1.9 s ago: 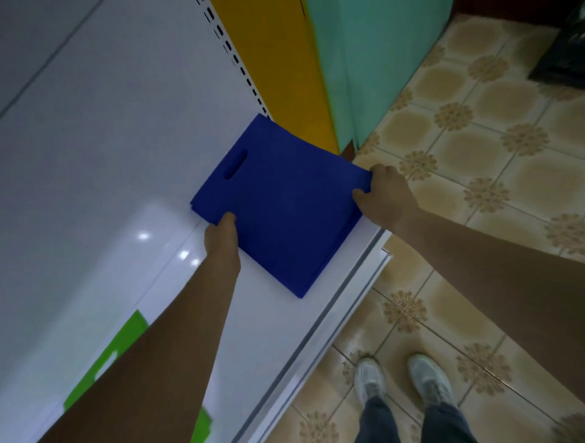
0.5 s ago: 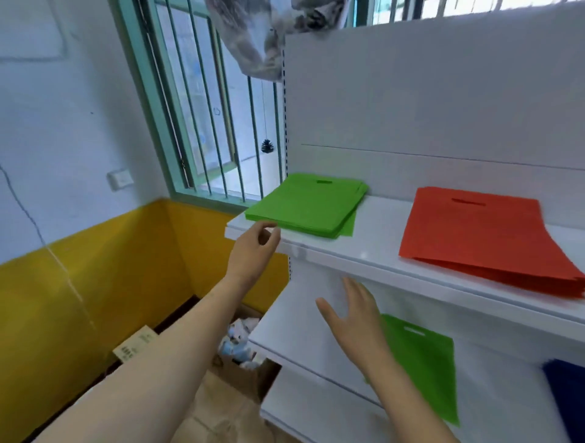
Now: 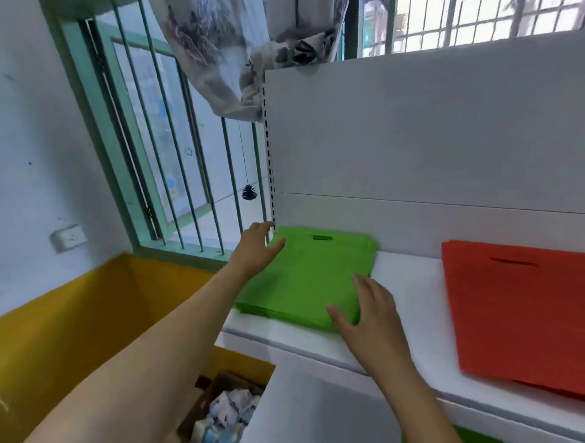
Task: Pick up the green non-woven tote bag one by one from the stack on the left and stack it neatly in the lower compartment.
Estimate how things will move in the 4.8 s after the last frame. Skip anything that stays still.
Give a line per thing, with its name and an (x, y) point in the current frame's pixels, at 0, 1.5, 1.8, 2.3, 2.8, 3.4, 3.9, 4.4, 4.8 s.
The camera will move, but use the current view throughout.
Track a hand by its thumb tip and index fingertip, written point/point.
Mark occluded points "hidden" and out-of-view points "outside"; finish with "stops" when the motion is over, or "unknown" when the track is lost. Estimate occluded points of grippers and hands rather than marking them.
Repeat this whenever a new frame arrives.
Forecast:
green non-woven tote bag: (309, 274) outside outside outside outside outside stops
left hand: (282, 237)/(273, 221) outside outside (415, 426)/(411, 414) (410, 427)/(404, 411) outside/(408, 424) outside outside/(249, 412) (262, 293)/(252, 276)
right hand: (329, 301)/(354, 273) outside outside outside outside outside (375, 406)/(403, 382) (256, 341)/(268, 345) (331, 261)/(349, 233)

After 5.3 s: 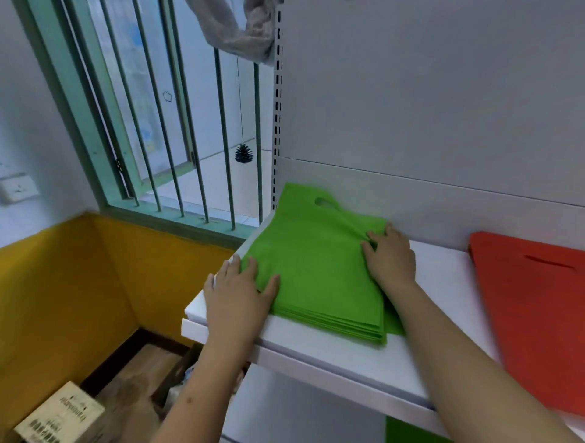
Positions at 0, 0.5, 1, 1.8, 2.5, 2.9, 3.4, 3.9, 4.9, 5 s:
green non-woven tote bag: (315, 258) (298, 246) (277, 386) outside outside (436, 440) (435, 438) (429, 414) stops
left hand: (276, 271)/(253, 252) (247, 278)/(251, 253) outside/(179, 378) outside outside outside outside/(388, 439) outside (247, 293)/(231, 273) (269, 270)/(244, 249)
right hand: (364, 240)/(370, 231) (352, 227)/(350, 221) (363, 321)/(365, 315) outside outside outside outside (402, 402)/(413, 381) (359, 242)/(376, 216) (363, 237)/(384, 213)

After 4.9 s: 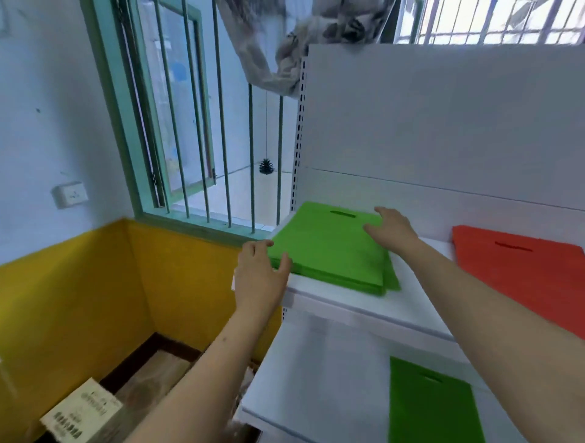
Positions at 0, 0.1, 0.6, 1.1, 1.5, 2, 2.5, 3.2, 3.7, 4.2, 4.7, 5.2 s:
green non-woven tote bag: (331, 242) (331, 242) (331, 242) (330, 237) (319, 229) (307, 325) outside outside (447, 425) (441, 421) (425, 426) (425, 426)
left hand: (285, 252)/(271, 241) (298, 240)/(277, 229) (305, 245)/(281, 232) (293, 235)/(296, 221) (280, 237)/(279, 220) (247, 339)/(231, 318) outside outside (412, 442)/(406, 432) (402, 442)/(393, 422) outside (337, 435)/(325, 401)
right hand: (364, 226)/(376, 209) (367, 225)/(383, 209) (360, 231)/(371, 222) (358, 214)/(361, 217) (357, 201)/(353, 203) (387, 267)/(397, 234) outside/(553, 442) outside (489, 426)/(493, 420) outside/(478, 437) (444, 405)/(446, 389) (348, 351)/(339, 324)

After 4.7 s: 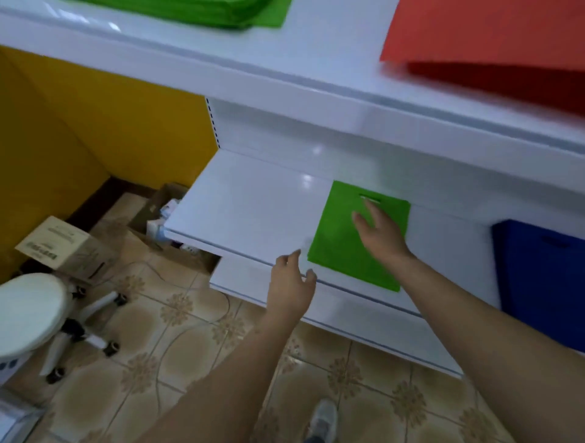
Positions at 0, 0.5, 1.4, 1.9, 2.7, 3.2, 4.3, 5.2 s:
green non-woven tote bag: (183, 9) (183, 9) (183, 9) outside (463, 188) (456, 326) (362, 239) (362, 232)
left hand: (310, 270)/(298, 250) (164, 235)/(160, 202) outside outside (303, 190)/(332, 99) (404, 338)/(385, 298) (310, 252)/(311, 258) (329, 256)/(314, 240)
right hand: (354, 213)/(365, 200) (87, 95)/(114, 66) outside outside outside outside (410, 221)/(411, 222) (393, 234)/(399, 236)

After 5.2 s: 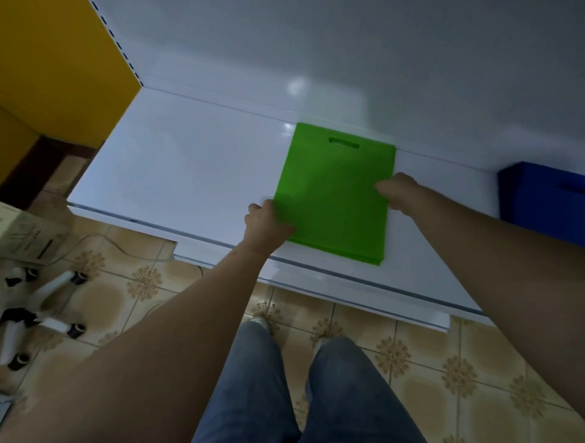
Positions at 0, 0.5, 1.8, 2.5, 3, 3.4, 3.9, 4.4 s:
green non-woven tote bag: (335, 192) (312, 175) stops
green non-woven tote bag: outside outside outside outside hidden hidden (63, 348) (315, 275)
left hand: (290, 229)/(272, 207) (239, 254)/(204, 225) unknown
right hand: (375, 192)/(383, 194) (260, 112)/(284, 91) unknown

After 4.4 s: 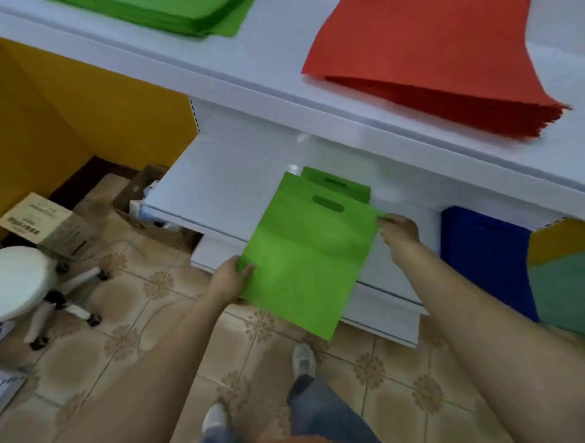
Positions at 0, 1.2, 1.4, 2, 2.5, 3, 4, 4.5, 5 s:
green non-woven tote bag: (309, 254) (326, 215) (326, 213) (312, 207) stops
green non-woven tote bag: (165, 11) (165, 11) (165, 11) (165, 11) (165, 11) (165, 11) outside (194, 56) (238, 228)
left hand: (253, 265)/(249, 264) (301, 242)/(292, 223) (300, 239)/(290, 218) (193, 239)/(171, 222) (54, 69)/(24, 40) outside outside (136, 83)/(87, 37) (212, 258)/(191, 253)
right hand: (373, 222)/(373, 224) (349, 227)/(357, 217) (348, 226)/(360, 212) (182, 165)/(186, 133) outside outside outside outside (276, 166)/(279, 158)

